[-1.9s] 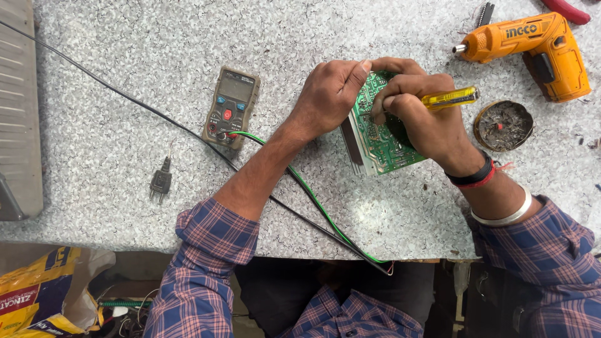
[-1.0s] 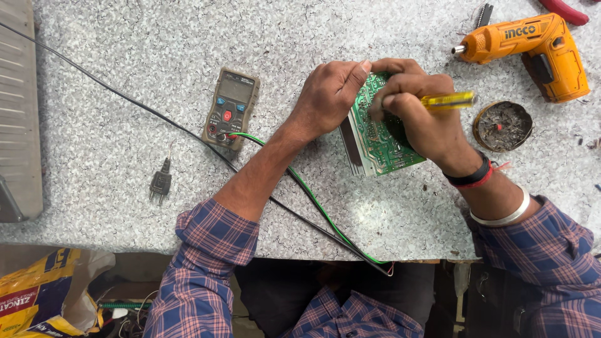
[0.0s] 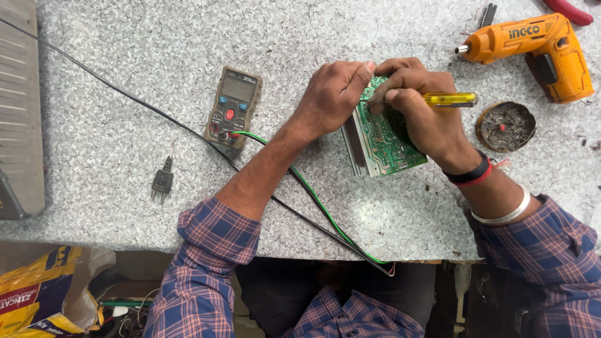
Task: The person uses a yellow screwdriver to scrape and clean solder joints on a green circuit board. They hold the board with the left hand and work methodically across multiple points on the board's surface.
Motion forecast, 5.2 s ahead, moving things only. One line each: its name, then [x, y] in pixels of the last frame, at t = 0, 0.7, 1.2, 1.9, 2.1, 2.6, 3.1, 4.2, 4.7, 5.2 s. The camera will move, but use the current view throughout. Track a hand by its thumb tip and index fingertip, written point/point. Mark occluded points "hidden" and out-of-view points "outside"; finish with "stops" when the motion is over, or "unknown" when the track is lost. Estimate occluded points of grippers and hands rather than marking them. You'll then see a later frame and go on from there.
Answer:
green circuit board with heatsink: [382, 125] [382, 125] [381, 125] [381, 125] [380, 125] [381, 126] [381, 126] [381, 125] [379, 125] [360, 132]
yellow screwdriver: [436, 100] [443, 95] [437, 97] [432, 96] [430, 95] [436, 94] [434, 94] [438, 92] [438, 81] [444, 91]
left hand: [372, 63]/[362, 87] [371, 63]/[359, 90] [370, 63]/[356, 91] [370, 64]/[359, 89] [369, 65]/[358, 88] [371, 63]/[361, 85] [369, 63]/[358, 86] [370, 63]/[357, 90] [371, 59]/[358, 93] [369, 63]/[346, 97]
right hand: [395, 94]/[377, 102] [400, 93]/[386, 105] [396, 90]/[381, 102] [389, 94]/[379, 95] [388, 95]/[380, 96] [395, 97]/[379, 102] [391, 98]/[376, 99] [391, 102]/[379, 104] [390, 97]/[390, 92] [397, 100]/[386, 102]

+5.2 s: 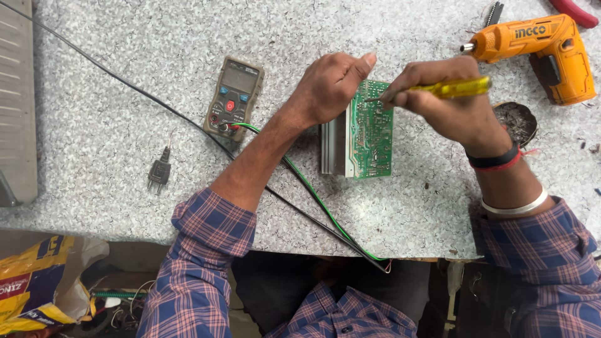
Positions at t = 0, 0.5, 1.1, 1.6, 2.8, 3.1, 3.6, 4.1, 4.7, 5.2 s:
yellow screwdriver: [446, 89] [434, 105] [434, 108] [433, 107] [429, 110] [427, 113] [427, 111] [429, 110] [430, 109] [426, 115]
left hand: [371, 58]/[347, 93] [378, 67]/[360, 94] [378, 65]/[358, 92] [376, 66]/[356, 95] [375, 67]/[359, 90] [374, 65]/[352, 95] stops
right hand: [399, 97]/[388, 99] [391, 106]/[382, 112] [388, 107]/[383, 111] [389, 103]/[384, 107] [389, 105]/[386, 112] [385, 109]/[380, 115] [386, 110]/[380, 114] [388, 106]/[380, 108] [390, 108]/[382, 109] [386, 110]/[384, 118]

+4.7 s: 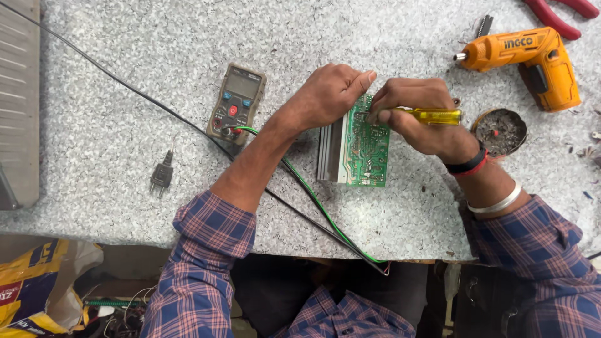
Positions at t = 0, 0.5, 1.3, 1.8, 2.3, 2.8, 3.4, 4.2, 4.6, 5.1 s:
green circuit board with heatsink: [356, 139] [355, 139] [353, 141] [352, 141] [346, 146] [345, 147] [348, 145] [360, 128] [353, 133] [355, 134]
yellow screwdriver: [425, 115] [422, 121] [420, 118] [420, 118] [415, 116] [412, 117] [417, 111] [421, 118] [420, 121] [424, 117]
left hand: [372, 75]/[352, 100] [372, 75]/[350, 103] [371, 78]/[349, 103] [372, 79]/[353, 103] [370, 90]/[354, 104] [367, 90]/[352, 105] [368, 88]/[351, 103] [360, 51]/[355, 96] stops

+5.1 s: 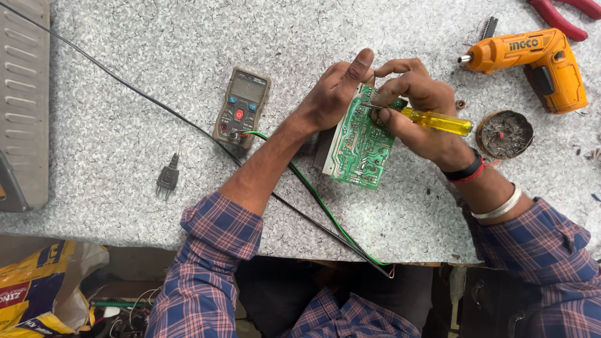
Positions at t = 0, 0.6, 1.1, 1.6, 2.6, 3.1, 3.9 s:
yellow screwdriver: [428, 119] [429, 108] stops

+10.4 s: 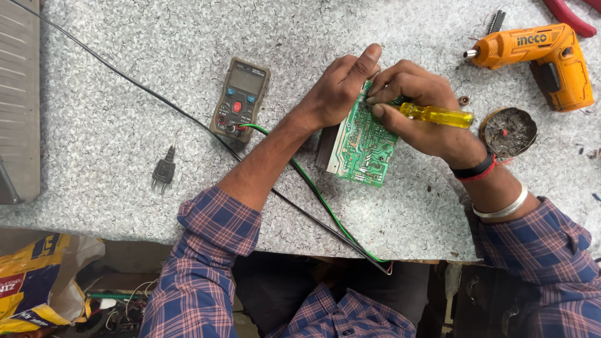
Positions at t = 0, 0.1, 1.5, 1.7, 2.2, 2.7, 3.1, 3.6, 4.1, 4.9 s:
green circuit board with heatsink: [361, 133] [360, 133] [360, 131] [374, 101] [398, 70] [400, 72] [414, 83] [387, 64] [394, 81] [354, 79]
yellow screwdriver: [427, 114] [425, 114] [439, 98] [473, 70] [489, 68] [489, 73] [520, 53] [516, 44] [490, 54] [449, 95]
left hand: [371, 49]/[359, 90] [372, 50]/[357, 90] [366, 50]/[351, 91] [360, 38]/[351, 67] [369, 73]/[369, 57] [357, 75]/[367, 58] [387, 102]/[387, 78] [372, 69]/[372, 64] [373, 77]/[384, 62] [367, 62]/[358, 54]
right hand: [375, 111]/[381, 106] [374, 114]/[381, 108] [383, 98]/[383, 96] [429, 54]/[420, 55] [450, 37]/[440, 46] [448, 40]/[441, 55] [478, 32]/[463, 34] [471, 26]/[454, 23] [444, 29]/[438, 44] [392, 102]/[395, 97]

